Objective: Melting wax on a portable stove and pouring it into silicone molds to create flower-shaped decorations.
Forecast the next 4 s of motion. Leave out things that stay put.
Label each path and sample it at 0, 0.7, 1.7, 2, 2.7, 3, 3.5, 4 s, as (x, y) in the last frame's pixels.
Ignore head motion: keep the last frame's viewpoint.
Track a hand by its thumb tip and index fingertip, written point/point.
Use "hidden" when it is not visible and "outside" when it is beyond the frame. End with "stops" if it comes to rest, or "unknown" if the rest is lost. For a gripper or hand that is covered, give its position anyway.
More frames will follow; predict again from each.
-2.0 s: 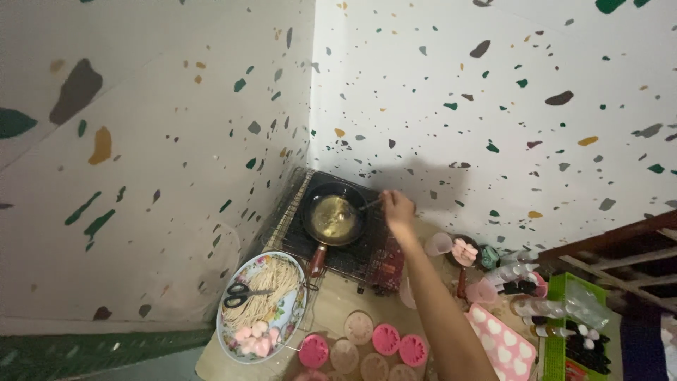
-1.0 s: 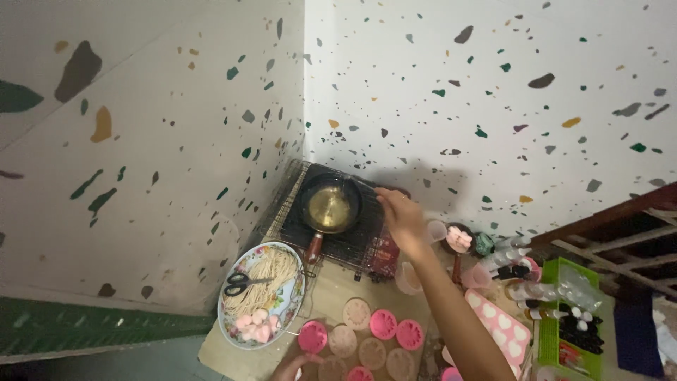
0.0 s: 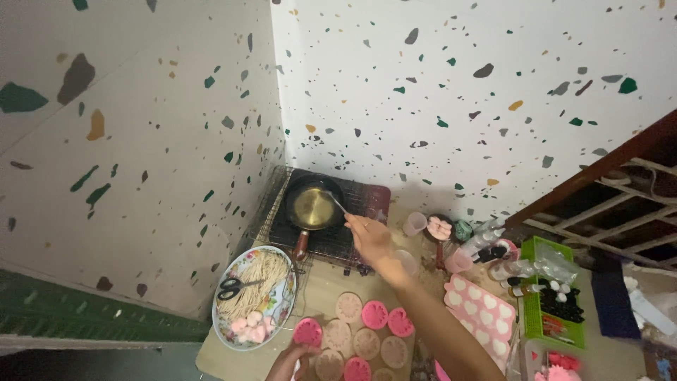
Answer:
metal spoon: (337, 203) (343, 209) (416, 274) (410, 272) (415, 270) (413, 279) stops
crumpled white tissue: hidden (295, 362) (285, 372) (285, 372) (306, 349) (369, 352) outside outside
left hand: (310, 351)/(318, 342) (305, 339)/(314, 346) (295, 346)/(310, 355) (294, 345)/(310, 355) (299, 335)/(313, 333) (359, 330)/(372, 324) outside outside
right hand: (351, 228)/(347, 217) (362, 225)/(359, 217) (444, 269)/(436, 273) (445, 269)/(435, 272) (431, 273)/(431, 269) (374, 368)/(372, 348) outside outside

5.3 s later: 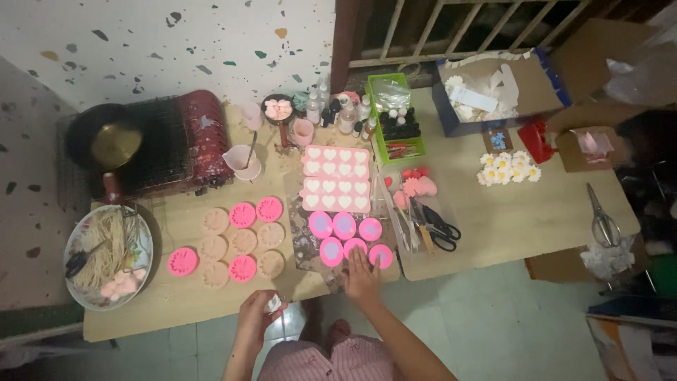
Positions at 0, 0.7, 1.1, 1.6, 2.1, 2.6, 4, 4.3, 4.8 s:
crumpled white tissue: (274, 305) (272, 306) (275, 308) (326, 244) hidden hidden (355, 187) hidden hidden
round pink starfish mold: (381, 256) (381, 256) (379, 254) (357, 211) (357, 178) (388, 164) (405, 143) (387, 162) (395, 168)
lavender wax starfish: (381, 256) (381, 256) (372, 240) (358, 212) (357, 178) (381, 169) (395, 151) (380, 163) (389, 173)
left hand: (267, 293)/(275, 293) (265, 295)/(274, 294) (275, 287)/(279, 294) (333, 213)/(346, 212) (358, 185)/(359, 176) (392, 173)/(394, 162) (360, 148)/(376, 145) (389, 170)/(389, 162) (397, 180)/(398, 169)
right hand: (341, 274)/(351, 248) (329, 269)/(333, 245) (369, 261)/(382, 243) (336, 226)/(369, 189) (370, 187)/(373, 181) (402, 170)/(395, 170) (406, 163)/(398, 154) (407, 173)/(401, 163) (408, 170)/(402, 175)

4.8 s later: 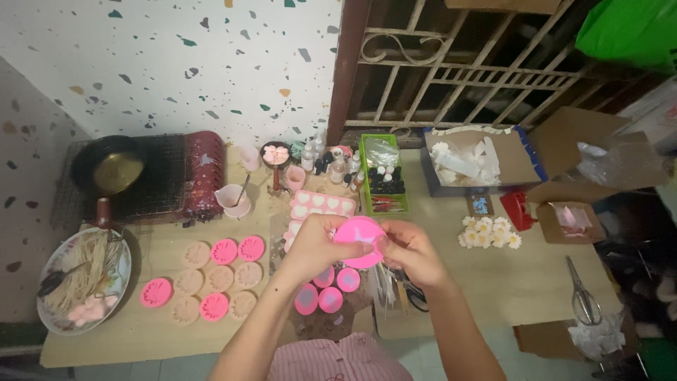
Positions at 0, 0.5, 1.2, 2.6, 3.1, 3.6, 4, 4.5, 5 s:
crumpled white tissue: hidden hidden hidden (326, 256) (325, 259) (326, 267) (328, 276) (322, 276) (311, 274)
round pink starfish mold: (360, 241) (360, 245) (360, 235) (364, 241) (366, 247) (369, 230) (369, 235) (361, 236) (352, 246)
left hand: (366, 250)/(369, 238) (368, 246)/(365, 236) (364, 245)/(357, 230) (353, 234)/(355, 238) (345, 227)/(346, 247) (351, 240)/(357, 233) (350, 245)/(358, 238) (343, 245)/(346, 244) (335, 250)/(346, 229)
right hand: (379, 239)/(374, 243) (373, 237)/(375, 234) (378, 233)/(376, 233) (382, 234)/(380, 236) (393, 236)/(378, 231) (383, 241)/(388, 230) (359, 255)/(393, 214) (350, 257)/(378, 217) (348, 255)/(367, 232)

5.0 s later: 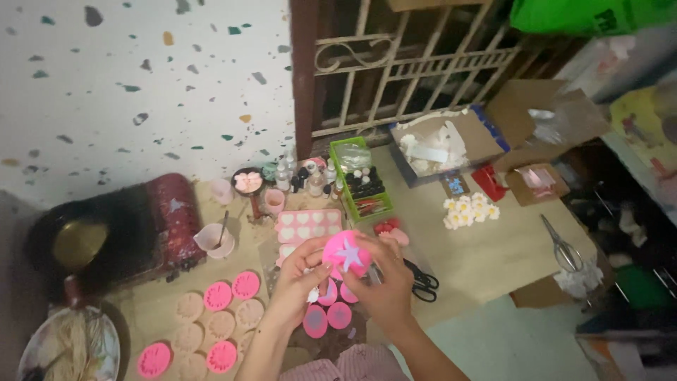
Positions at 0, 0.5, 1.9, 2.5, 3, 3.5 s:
crumpled white tissue: (313, 294) (348, 295) (433, 262) (439, 263) (431, 267) (383, 280)
round pink starfish mold: (347, 255) (383, 262) (450, 232) (460, 232) (440, 237) (386, 248)
lavender wax starfish: (350, 255) (386, 263) (452, 226) (472, 217) (471, 202) (445, 199)
left hand: (331, 264)/(336, 240) (366, 268)/(371, 248) (440, 237)/(432, 231) (446, 237)/(441, 232) (435, 243)/(430, 237) (382, 256)/(380, 251)
right hand: (345, 266)/(358, 239) (384, 272)/(396, 248) (462, 227)/(465, 218) (470, 221)/(471, 211) (478, 205)/(467, 201) (450, 195)/(446, 194)

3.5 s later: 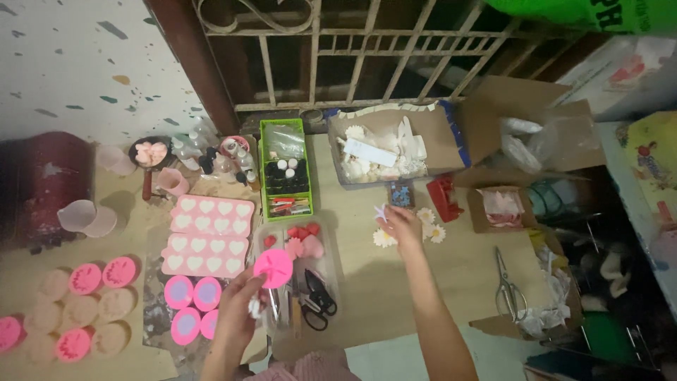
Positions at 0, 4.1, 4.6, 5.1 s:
lavender wax starfish: (381, 214) (360, 190) stops
flat white packet: (370, 152) (416, 143) (408, 141) (408, 141)
right hand: (385, 211)/(385, 208) (421, 155)/(424, 149) (360, 144)/(352, 134) (375, 134)/(375, 128)

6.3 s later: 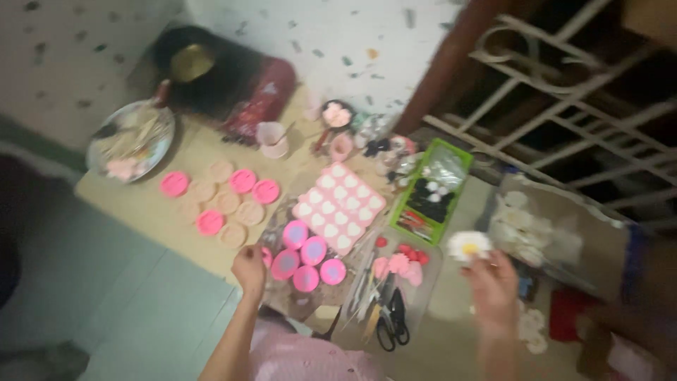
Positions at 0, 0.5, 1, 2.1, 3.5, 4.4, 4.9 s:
crumpled white tissue: hidden (413, 308) (449, 327) (457, 313) (488, 326) (494, 329) (488, 330)
round pink starfish mold: (264, 257) (279, 270) stops
large white wax daisy: (469, 248) (464, 284) (487, 289) (487, 278) (520, 301) (515, 291) (516, 292)
left hand: (263, 248)/(266, 249) (457, 283)/(466, 285) (487, 300)/(490, 286) (495, 291)/(490, 286) (528, 327)/(531, 307) (527, 315)/(523, 295) (524, 313)/(525, 294)
right hand: (478, 257)/(480, 246) (481, 307)/(487, 300) (524, 313)/(543, 305) (499, 333)/(509, 308) (539, 333)/(566, 320) (541, 338)/(558, 339) (527, 340)/(540, 332)

